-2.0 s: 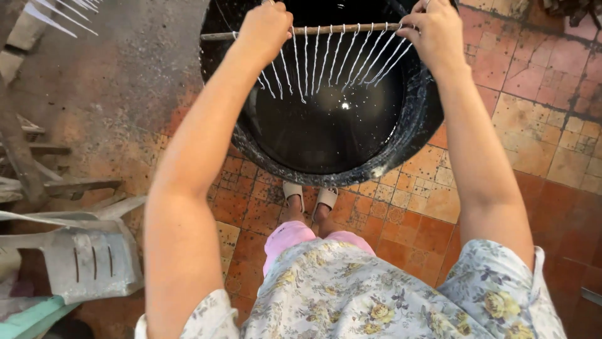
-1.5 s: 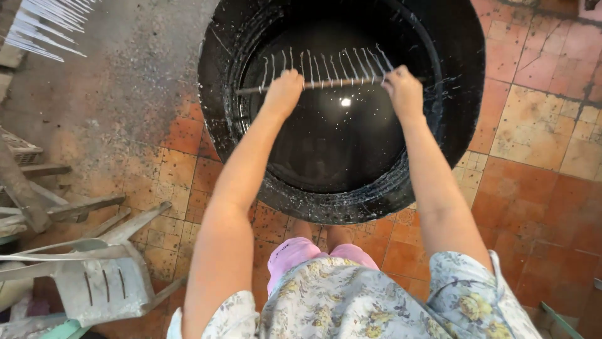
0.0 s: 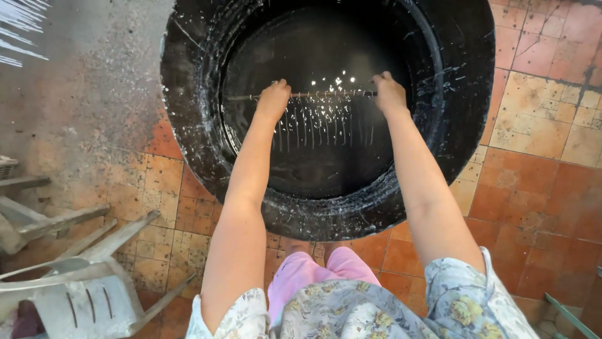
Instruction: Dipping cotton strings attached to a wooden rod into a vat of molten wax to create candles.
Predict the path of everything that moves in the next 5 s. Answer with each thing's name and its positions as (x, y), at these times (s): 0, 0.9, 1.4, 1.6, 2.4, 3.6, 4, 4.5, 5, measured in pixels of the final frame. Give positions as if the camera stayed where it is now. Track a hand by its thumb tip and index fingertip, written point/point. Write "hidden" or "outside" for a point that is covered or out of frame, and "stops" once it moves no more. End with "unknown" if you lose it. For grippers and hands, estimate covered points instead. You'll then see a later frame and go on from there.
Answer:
wooden rod with cotton wicks: (318, 94) (318, 80) (321, 84) (321, 85) (292, 61) (333, 144) (322, 152) (327, 131) (343, 148)
left hand: (276, 98)/(283, 97) (278, 84)/(284, 83) (282, 85)/(287, 85) (282, 88)/(287, 86) (234, 58)/(237, 66) (110, 182)/(116, 142) (150, 166)/(175, 160) (163, 157)/(186, 154) (180, 160)/(202, 157)
right hand: (376, 100)/(372, 83) (391, 80)/(386, 77) (392, 87)/(386, 82) (393, 88)/(386, 83) (398, 82)/(405, 42) (393, 137)/(385, 124) (388, 157)/(391, 116) (385, 159)/(395, 163) (380, 144)/(374, 132)

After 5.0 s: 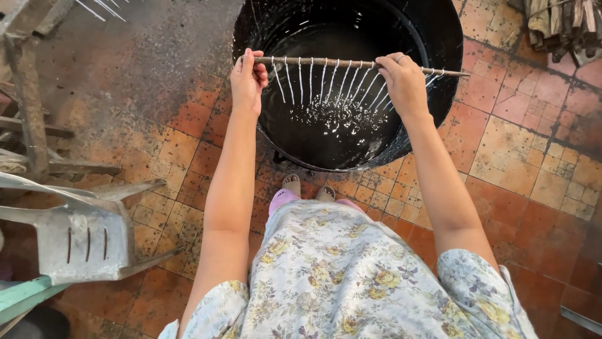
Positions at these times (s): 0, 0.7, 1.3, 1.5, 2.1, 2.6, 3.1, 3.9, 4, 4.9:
wooden rod with cotton wicks: (357, 64) (353, 60) (357, 72) (356, 72) (372, 59) (375, 58) (375, 52) (364, 60) stops
left hand: (249, 51)/(262, 55) (241, 53)/(253, 56) (239, 63)/(251, 68) (238, 63)/(250, 68) (263, 49)/(262, 53) (264, 50)/(261, 55) (279, 46)/(269, 43) (322, 67)/(319, 59) stops
right hand: (382, 69)/(379, 59) (460, 58)/(465, 57) (471, 72)/(474, 78) (466, 72)/(468, 78) (498, 62)/(496, 69) (500, 58)/(499, 64) (504, 50)/(503, 55) (489, 51)/(488, 55) (491, 51)/(489, 55) (396, 61)/(402, 51)

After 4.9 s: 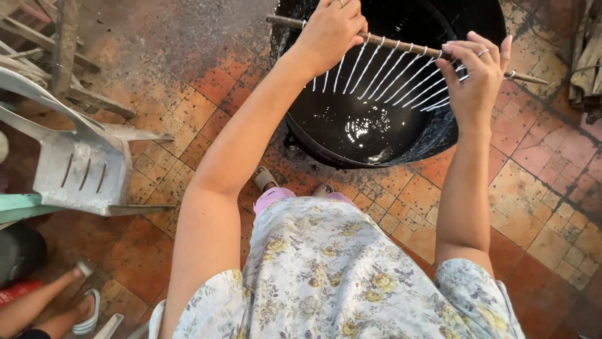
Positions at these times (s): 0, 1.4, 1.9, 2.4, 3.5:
wooden rod with cotton wicks: (404, 46) hidden hidden outside outside

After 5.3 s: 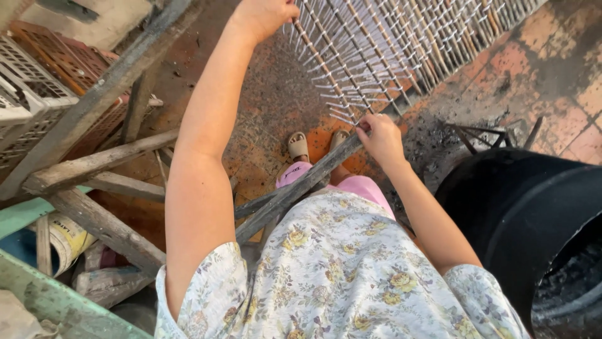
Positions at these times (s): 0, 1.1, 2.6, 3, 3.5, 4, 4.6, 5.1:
wooden rod with cotton wicks: (320, 62) (312, 65) (312, 65) (312, 65) (312, 65) (312, 65) (322, 74) (338, 74)
wooden rod with cotton wicks: (344, 58) (344, 58) (355, 59) (346, 59) (377, 47) (389, 47) (405, 56) (405, 56)
wooden rod with cotton wicks: (367, 55) (351, 44) (385, 39) (385, 39) (385, 39) hidden hidden hidden
left hand: (286, 10)/(288, 12) (373, 54)/(337, 27) (347, 35)/(330, 13) (338, 57)/(318, 36) (362, 34)/(340, 14) (360, 32)/(346, 12) (323, 72)/(317, 78) (340, 75)/(339, 82)
right hand: (359, 130)/(363, 130) (382, 84)/(393, 52) (396, 72)/(395, 42) (393, 80)/(394, 44) stops

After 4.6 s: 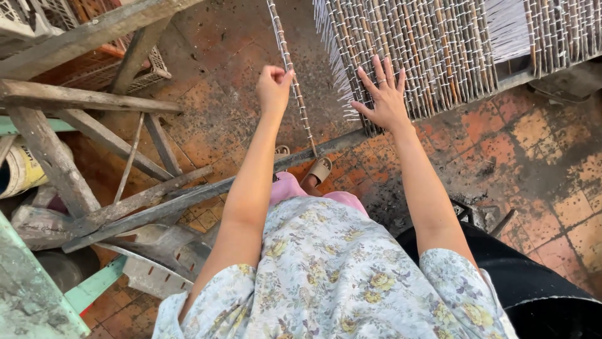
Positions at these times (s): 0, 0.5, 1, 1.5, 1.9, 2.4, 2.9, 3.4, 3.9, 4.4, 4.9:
wooden rod with cotton wicks: (292, 75) (302, 78) (328, 72) (337, 76) (334, 69) (334, 69) (320, 55) (308, 56) (304, 56) (317, 57) (325, 64)
left hand: (291, 72)/(284, 76) (306, 80)/(304, 87) (332, 68)/(329, 78) (339, 64)/(335, 74) (331, 66)/(328, 72) (271, 81)/(273, 79) (284, 59)/(286, 56) (243, 74)/(246, 71) (238, 81)/(242, 79) (234, 87)/(237, 84) (232, 89)/(235, 85)
right hand: (351, 103)/(358, 69) (351, 104)/(358, 70) (351, 103)/(358, 70) (351, 102)/(358, 69) (354, 99)/(369, 65) (391, 121)/(392, 115) (336, 114)/(341, 108) (329, 116)/(335, 112) (327, 119)/(332, 116) (332, 114)/(337, 110) (336, 112)/(340, 109)

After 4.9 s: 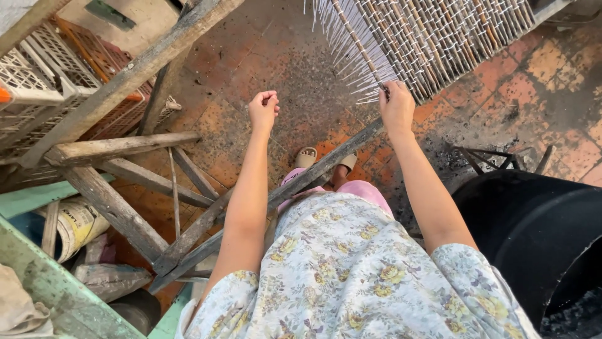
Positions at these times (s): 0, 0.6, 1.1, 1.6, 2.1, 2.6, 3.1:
wooden rod with cotton wicks: (361, 47) (367, 63) (362, 42) (363, 29) (363, 29) hidden hidden
left hand: (274, 98)/(274, 94) (275, 100)/(278, 97) (281, 94)/(282, 90) (406, 106)/(403, 103) (496, 219)/(499, 222) outside outside
right hand: (381, 92)/(385, 88) (379, 94)/(383, 96) (390, 94)/(398, 86) (421, 262)/(421, 267) (388, 317)/(392, 320) (343, 321)/(341, 323) (315, 332)/(304, 325)

